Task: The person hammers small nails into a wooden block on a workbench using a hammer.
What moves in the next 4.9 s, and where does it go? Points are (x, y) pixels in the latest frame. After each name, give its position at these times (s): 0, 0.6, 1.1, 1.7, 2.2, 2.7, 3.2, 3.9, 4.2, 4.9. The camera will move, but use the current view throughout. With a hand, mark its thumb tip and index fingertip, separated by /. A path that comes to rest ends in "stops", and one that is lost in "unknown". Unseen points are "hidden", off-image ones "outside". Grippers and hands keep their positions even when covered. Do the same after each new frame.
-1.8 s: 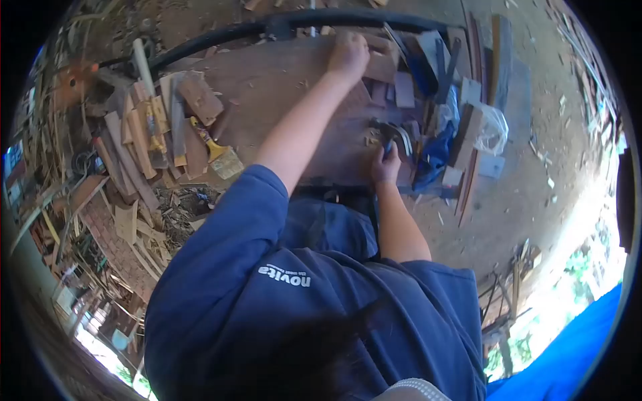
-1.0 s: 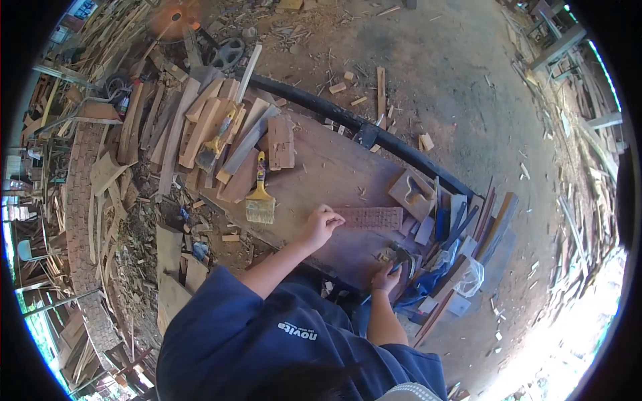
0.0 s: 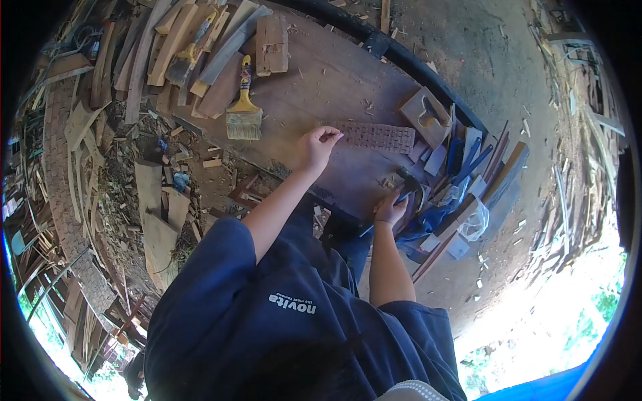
claw hammer with blue handle: (405, 192) (406, 193) (403, 194) (406, 193) (406, 193) (406, 192) (405, 194) (389, 174) (356, 159) (359, 157)
right hand: (397, 188)/(397, 187) (397, 188)/(399, 185) (396, 189)/(399, 188) (398, 189)/(399, 187) (397, 188)/(398, 188) (397, 188)/(398, 188) (397, 188)/(397, 188) (384, 184)/(378, 187) (349, 167)/(350, 166) (354, 166)/(358, 160)

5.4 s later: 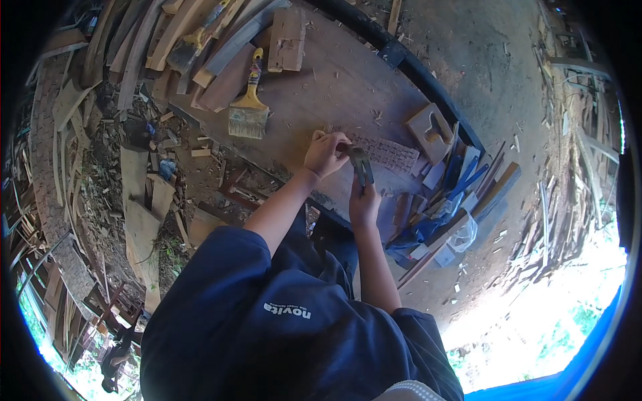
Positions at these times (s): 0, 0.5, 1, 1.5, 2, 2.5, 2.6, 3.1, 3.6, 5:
claw hammer with blue handle: (361, 169) (381, 177) (381, 175) (394, 193) (407, 204) stops
left hand: (349, 152)/(347, 141) (352, 148)/(343, 134) (352, 148)/(346, 136) (354, 148)/(347, 136) (366, 145)/(363, 139) (437, 132)/(442, 128) (438, 132)/(443, 128) (444, 131)/(447, 125) (446, 121)/(447, 119) (306, 143)/(307, 138)
right hand: (358, 180)/(362, 175) (370, 181)/(367, 181) (374, 177)/(366, 185) (387, 196)/(381, 200) (397, 202)/(399, 199) stops

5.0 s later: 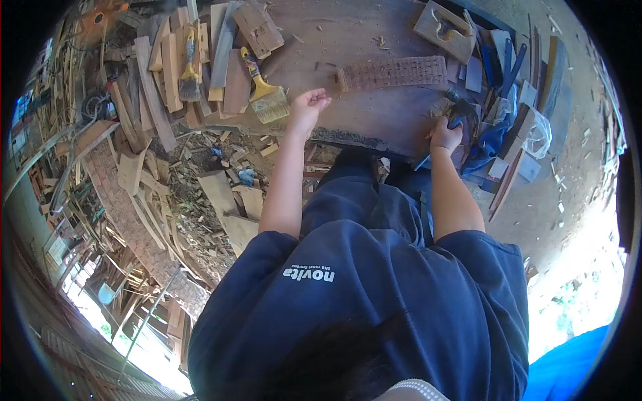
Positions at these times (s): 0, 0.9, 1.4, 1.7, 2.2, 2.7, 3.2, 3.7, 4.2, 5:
claw hammer with blue handle: (457, 116) (457, 114) (458, 121) (459, 122) (458, 124) (466, 135) (467, 133) (467, 130) (469, 130) (471, 138)
small nail: hidden hidden hidden hidden hidden hidden (329, 142) (376, 94) (378, 87) (382, 88)
left hand: (326, 98)/(326, 93) (326, 182)/(327, 180) (328, 171)/(327, 170) (327, 159)/(325, 157) (314, 150)/(313, 145) (303, 137)/(303, 129) (324, 140)/(326, 138) (375, 94)/(372, 90) (377, 87)/(374, 84) (381, 87)/(376, 86)
right hand: (443, 115)/(447, 115) (442, 118)/(444, 118) (442, 124)/(448, 122) (442, 124)/(447, 121) (444, 125)/(448, 122) (451, 135)/(456, 133) (453, 133)/(456, 133) (451, 129)/(452, 130) (452, 131)/(455, 131) (455, 136)/(459, 137)

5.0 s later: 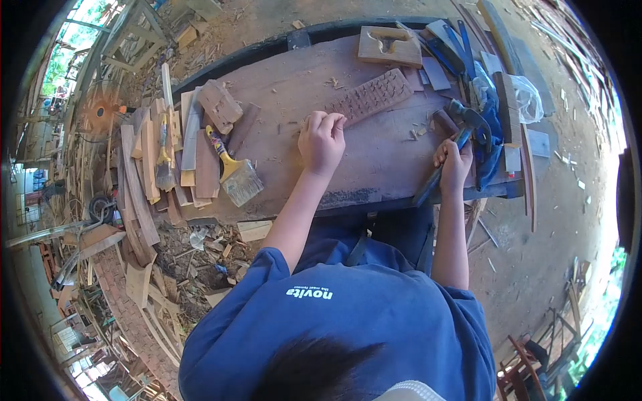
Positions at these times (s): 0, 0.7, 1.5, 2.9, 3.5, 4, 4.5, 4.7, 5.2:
claw hammer with blue handle: (465, 130) (357, 118) (358, 110) (425, 137) (435, 143) (434, 145) (436, 145) (436, 142) (435, 139)
long wooden block studded with nails: (365, 100) (342, 105) (335, 108) (326, 111) (383, 119) (383, 119) (383, 119) (383, 119) (349, 123)
left hand: (344, 118)/(338, 119) (337, 122)/(334, 122) (337, 124)/(333, 122) (341, 129)/(335, 128) (350, 102)/(347, 99) (354, 109)/(350, 102) (347, 111)/(345, 104) (331, 95)/(329, 87) (311, 125)/(314, 120)
right hand: (448, 140)/(453, 139) (354, 131)/(362, 126) (347, 129)/(362, 125) (421, 148)/(417, 157) (430, 150)/(426, 161) stops

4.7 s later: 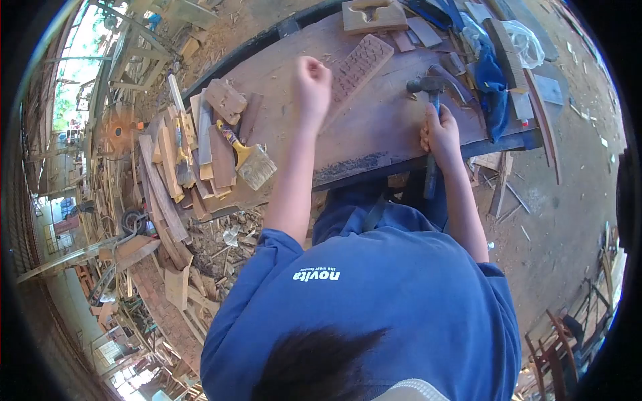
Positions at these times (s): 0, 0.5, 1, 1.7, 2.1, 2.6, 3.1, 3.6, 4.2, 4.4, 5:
claw hammer with blue handle: (433, 95) (432, 92) (433, 94) (435, 93) (401, 93) (363, 88) stops
long wooden block studded with nails: (352, 77) (338, 88) (364, 92) (364, 92) (364, 92) (363, 96) (365, 97) (370, 99) stops
small nail: hidden (314, 100) (342, 99) (353, 91) (355, 94) (353, 94) (355, 94) (361, 100) stops
left hand: (320, 68)/(316, 62) (309, 100)/(311, 95) (340, 99)/(341, 97) (348, 93)/(350, 91) (353, 98)/(351, 93) (352, 99)/(347, 94) (353, 100)/(348, 96) (361, 103)/(352, 101) stops
right hand: (427, 104)/(427, 112) (428, 102)/(427, 112) (430, 103)/(429, 113) (429, 102)/(426, 113) (395, 111)/(403, 111) (360, 107)/(369, 96) (360, 108)/(365, 90) (363, 109)/(369, 92) (367, 104)/(378, 94) stops

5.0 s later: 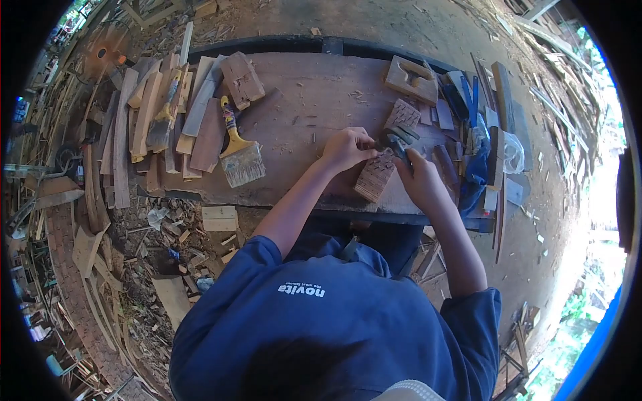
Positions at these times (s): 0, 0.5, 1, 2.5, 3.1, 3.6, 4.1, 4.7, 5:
claw hammer with blue handle: (397, 144) (397, 146) (404, 141) (437, 190) stops
left hand: (378, 153)/(373, 148) (379, 155)/(375, 148) (379, 155)/(374, 151) (411, 166)/(408, 126) (324, 142)/(325, 139) (370, 164)/(368, 159) (370, 166)/(369, 164) (376, 174)/(374, 171) (376, 172)/(372, 168)
right hand: (398, 159)/(405, 155) (394, 159)/(403, 156) (399, 158)/(406, 158) (434, 194)/(424, 202) stops

